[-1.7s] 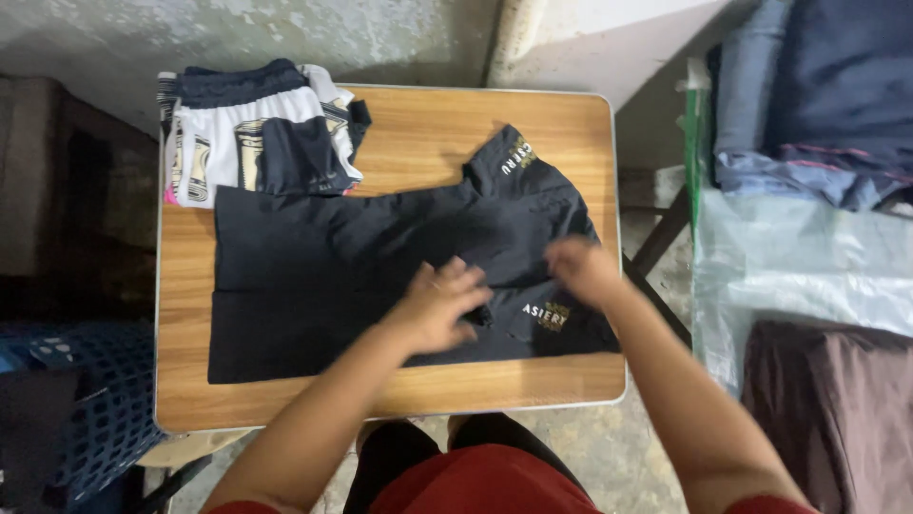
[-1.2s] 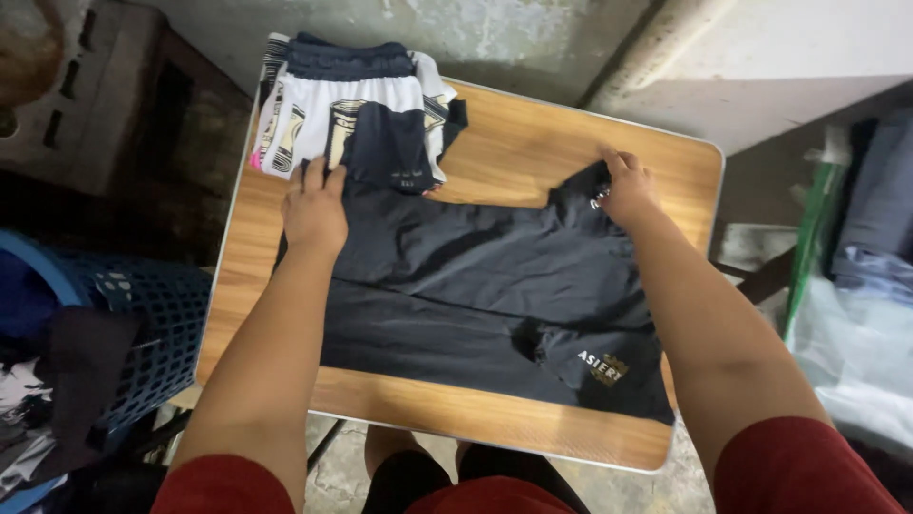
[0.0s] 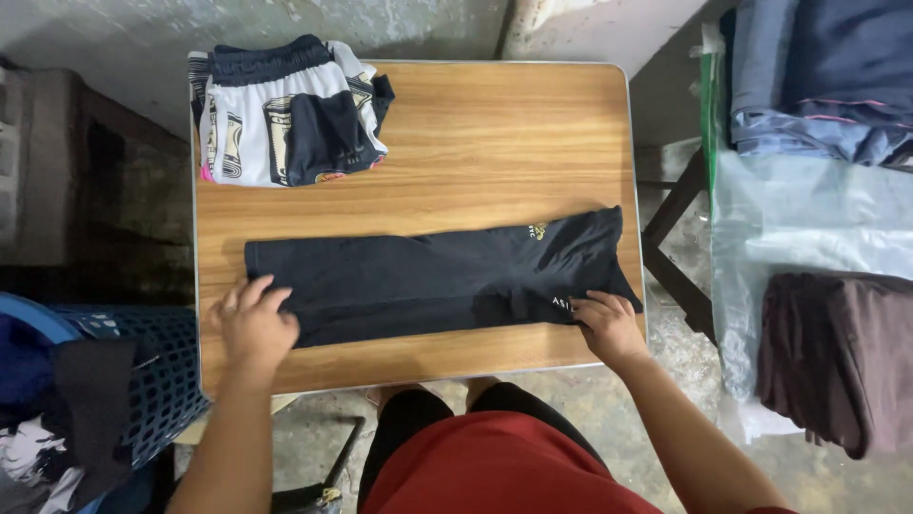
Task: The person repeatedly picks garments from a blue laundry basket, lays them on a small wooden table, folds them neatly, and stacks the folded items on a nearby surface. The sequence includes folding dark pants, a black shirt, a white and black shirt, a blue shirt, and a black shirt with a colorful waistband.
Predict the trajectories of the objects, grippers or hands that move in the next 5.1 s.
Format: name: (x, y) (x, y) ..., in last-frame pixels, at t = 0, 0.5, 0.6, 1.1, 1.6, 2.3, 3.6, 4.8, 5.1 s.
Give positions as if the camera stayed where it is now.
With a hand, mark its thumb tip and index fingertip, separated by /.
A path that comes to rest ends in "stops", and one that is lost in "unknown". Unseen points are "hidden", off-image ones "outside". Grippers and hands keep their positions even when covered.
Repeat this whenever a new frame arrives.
black T-shirt with gold logo: (435, 281) (435, 285) (435, 286) (439, 291) (444, 290) (441, 286) (419, 293) (475, 282) (468, 282)
left hand: (283, 314)/(286, 295) (558, 320)/(559, 265) (540, 282)/(550, 257) (535, 273)/(539, 251) (545, 285)/(529, 250) (276, 285)/(240, 268) (268, 352)/(251, 285) (374, 299)/(376, 277) (366, 298)/(376, 273)
right hand: (587, 325)/(577, 316) (589, 288)/(593, 266) (586, 271)/(594, 252) (604, 243)/(621, 231) (629, 222)/(646, 207) (548, 276)/(560, 242) (246, 307)/(266, 298) (410, 312)/(432, 277) (354, 297)/(385, 267)

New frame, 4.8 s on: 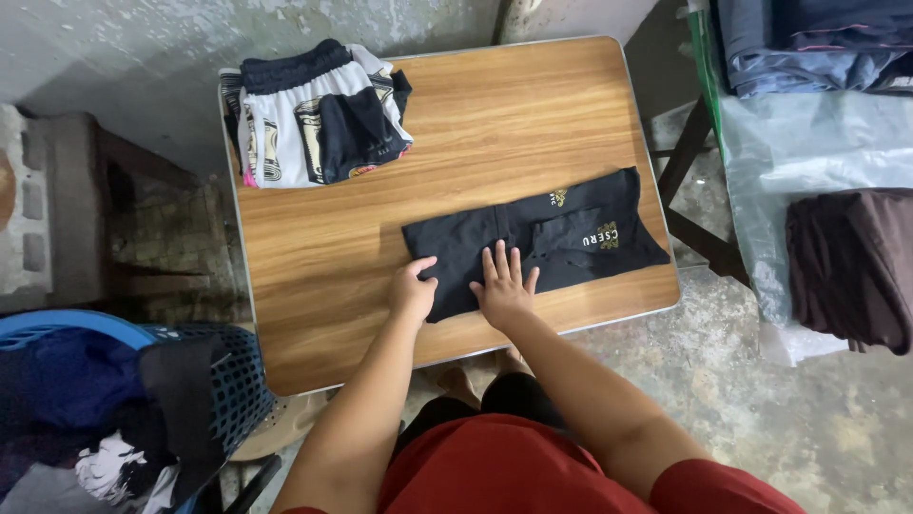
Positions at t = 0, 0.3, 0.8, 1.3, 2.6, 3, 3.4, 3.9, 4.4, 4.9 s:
black T-shirt with gold logo: (531, 247) (529, 245) (505, 252) (534, 255) (542, 187) (536, 243) (518, 220) (480, 92) (466, 97) (466, 97)
left hand: (435, 278)/(433, 258) (432, 276)/(438, 250) (384, 284)/(366, 241) (498, 270)/(471, 243) (586, 247)/(586, 232) (527, 293)/(522, 261) (510, 252)/(472, 223) (456, 150)/(454, 120) (391, 210)/(371, 194) (138, 415)/(107, 404)
right hand: (472, 285)/(487, 249) (426, 273)/(445, 243) (463, 255)/(456, 235) (586, 249)/(595, 234) (555, 197)/(528, 192) (607, 240)/(578, 255) (550, 239)/(564, 203) (517, 123)/(519, 86) (445, 184)/(447, 143) (165, 356)/(131, 323)

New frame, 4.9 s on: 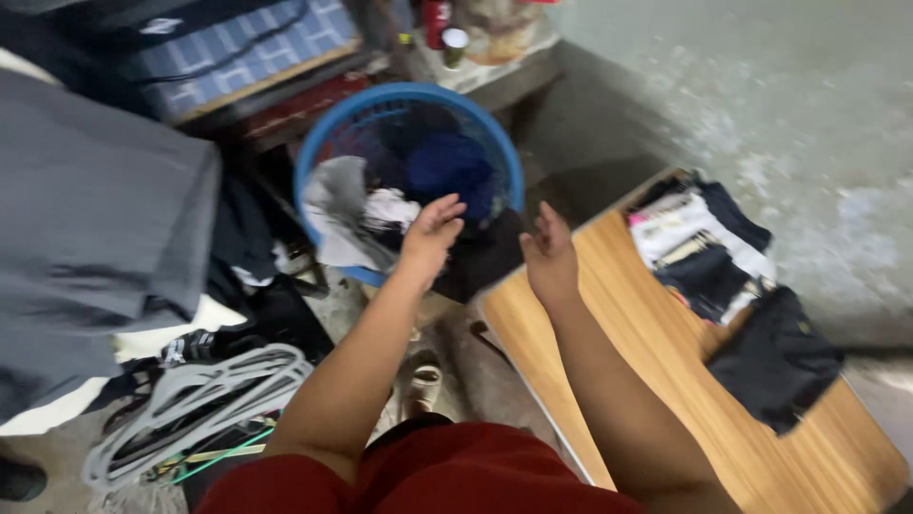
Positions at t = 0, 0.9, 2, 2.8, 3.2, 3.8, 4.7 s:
black graphic shirt with white sleeves: (388, 213) (424, 211) (735, 426) (673, 441) (678, 445) (714, 459) (895, 493)
left hand: (458, 224)/(455, 198) (389, 200)/(378, 190) (708, 324)/(721, 330) (693, 429)/(706, 435) (673, 405)/(658, 403) (690, 473)/(740, 472) (853, 365)/(865, 346)
right hand: (525, 236)/(544, 205) (442, 206)/(433, 183) outside outside/(694, 495) outside outside outside

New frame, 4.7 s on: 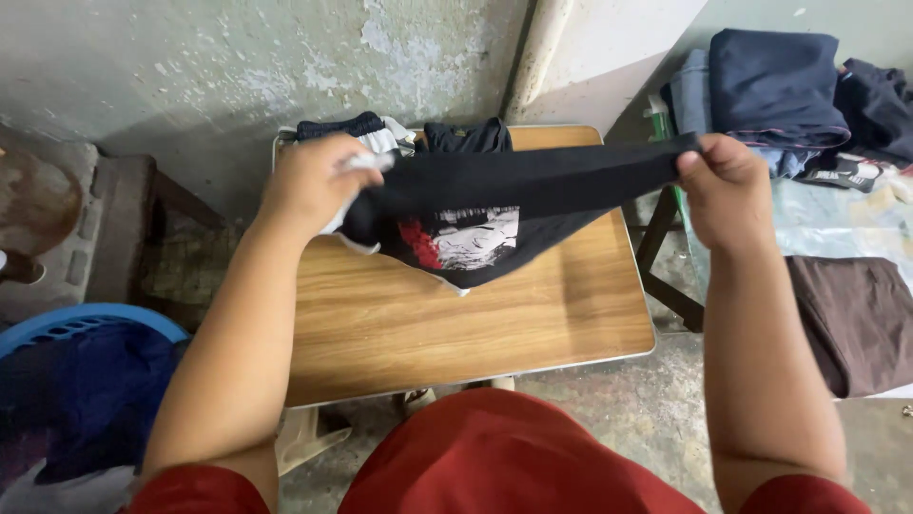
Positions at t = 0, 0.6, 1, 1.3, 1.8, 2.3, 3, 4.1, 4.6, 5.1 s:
black graphic shirt with white sleeves: (492, 207) (520, 201) (468, 145) (463, 187) (458, 287) (462, 289) (463, 273) (468, 275) (467, 277) (460, 307)
left hand: (379, 181)/(367, 163) (334, 185)/(326, 166) (239, 35)/(237, 12) (268, 245)/(280, 217) (378, 383)/(378, 375) (381, 351)/(377, 361) (373, 287)/(346, 273) (405, 219)/(394, 197) (405, 225)/(405, 217) (379, 316)/(391, 297)
right hand: (678, 159)/(673, 154) (770, 138)/(760, 138) (722, 107)/(731, 99) (706, 209)/(708, 206) (587, 360)/(579, 355) (588, 348)/(585, 345) (559, 311)/(576, 298) (551, 257)/(549, 235) (551, 263)/(550, 251) (565, 316)/(557, 310)

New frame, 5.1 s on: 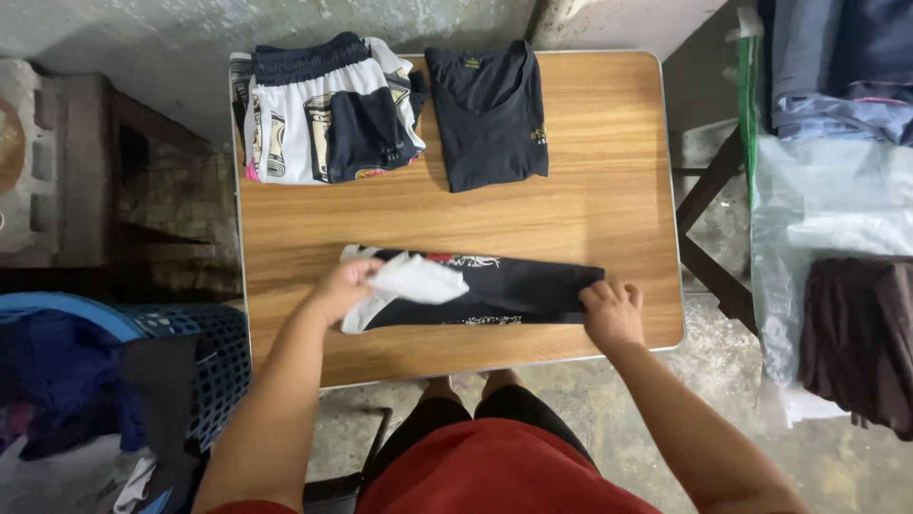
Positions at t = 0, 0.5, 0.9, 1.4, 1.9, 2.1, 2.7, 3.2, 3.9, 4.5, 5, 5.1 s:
black graphic shirt with white sleeves: (471, 290) (475, 293) (478, 290) (503, 292) (471, 294) (470, 295) (470, 291) (473, 294) (430, 295) (424, 282) (440, 286) (437, 285)
left hand: (378, 295)/(391, 273) (417, 290)/(405, 271) (406, 278)/(388, 256) (446, 307)/(436, 263) (460, 307)/(444, 260) (474, 310)/(458, 263) (468, 297)/(473, 290) (467, 290)/(472, 279) (412, 283)/(385, 254) (430, 302)/(422, 264) (440, 296)/(420, 259) (425, 282)/(397, 258)
right hand: (594, 309)/(585, 300) (560, 319)/(566, 306) (589, 285)/(610, 283) (604, 287)/(623, 281) (520, 308)/(523, 279) (479, 320)/(485, 286) (552, 292)/(556, 292) (532, 295)/(540, 284) (453, 307)/(470, 276) (432, 314)/(439, 270) (450, 288)/(448, 270) (452, 295)/(455, 279)

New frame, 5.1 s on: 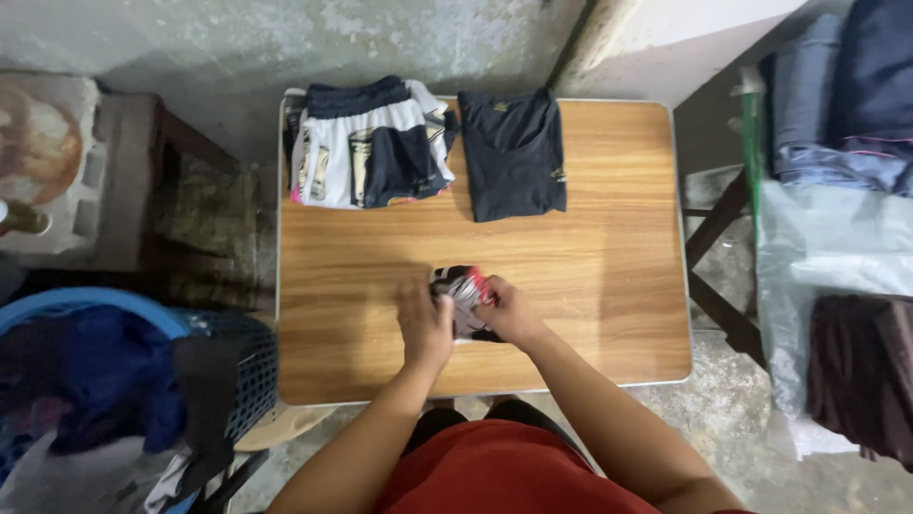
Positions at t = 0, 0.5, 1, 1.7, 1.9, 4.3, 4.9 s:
black graphic shirt with white sleeves: (466, 301) (528, 274) (542, 153) (527, 152) (520, 142) stops
blue shirt: (120, 378) (120, 378) (120, 378) (120, 378) (120, 378) (510, 248) (607, 244)
left hand: (454, 298)/(427, 274) (519, 270)/(520, 253) (542, 129)/(493, 103) (490, 196)/(471, 177) (413, 250)/(401, 237) (312, 346)/(308, 287) (428, 217)/(437, 214)
right hand: (480, 311)/(483, 296) (546, 318)/(564, 272) (569, 147)/(573, 126) (547, 176)/(569, 148) (516, 198)/(535, 165) outside/(912, 186) outside

